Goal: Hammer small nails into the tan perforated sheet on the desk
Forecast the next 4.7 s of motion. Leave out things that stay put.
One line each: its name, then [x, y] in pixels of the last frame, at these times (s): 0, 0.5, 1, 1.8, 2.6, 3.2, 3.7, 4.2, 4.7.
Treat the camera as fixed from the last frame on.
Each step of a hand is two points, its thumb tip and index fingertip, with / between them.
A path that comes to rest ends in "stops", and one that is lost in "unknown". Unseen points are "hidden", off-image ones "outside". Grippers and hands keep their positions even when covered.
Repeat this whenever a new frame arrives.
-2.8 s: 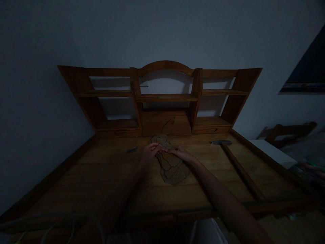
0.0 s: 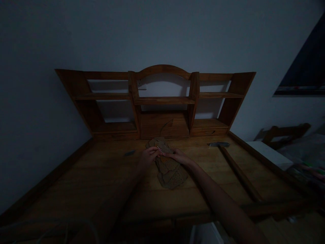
tan perforated sheet: [167, 162] [166, 160] [170, 147] [168, 152] [167, 155] stops
small metal nail: [161, 152] [157, 150] [153, 143] [152, 143] [154, 144] [155, 145] stops
left hand: [161, 150]/[160, 151] [158, 147]/[157, 148] [156, 148]/[155, 146] [155, 147]/[155, 148] [155, 146]/[156, 149] [154, 146]/[154, 149] [155, 146]/[155, 149] [155, 146]/[156, 148] [157, 148]/[159, 149]
right hand: [165, 155]/[163, 155] [167, 152]/[165, 153] [173, 144]/[173, 141] [172, 146]/[171, 145] [170, 148]/[169, 147] [174, 142]/[168, 144] [175, 142]/[169, 144] [174, 141]/[169, 137] [175, 141]/[165, 144]

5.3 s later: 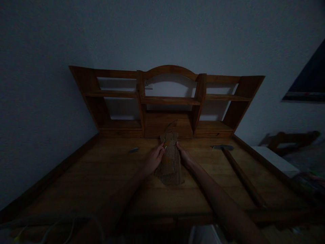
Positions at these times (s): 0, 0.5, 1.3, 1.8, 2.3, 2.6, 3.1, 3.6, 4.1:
small metal nail: [165, 146] [165, 147] [157, 144] hidden hidden hidden hidden hidden hidden
left hand: [164, 149]/[166, 148] [164, 149]/[168, 147] [158, 145]/[160, 146] [132, 147]/[131, 148] [133, 148]/[131, 152] unknown
right hand: [177, 143]/[171, 143] [177, 143]/[171, 143] [172, 149]/[173, 143] [172, 150]/[173, 142] [172, 151]/[172, 144] [172, 151]/[172, 144] [171, 151]/[172, 144] [172, 149]/[173, 142] [174, 147]/[181, 136]

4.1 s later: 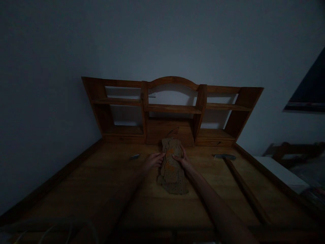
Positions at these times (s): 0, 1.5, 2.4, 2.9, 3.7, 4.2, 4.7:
right hand: [174, 155]/[181, 144] [171, 159]/[174, 147] stops

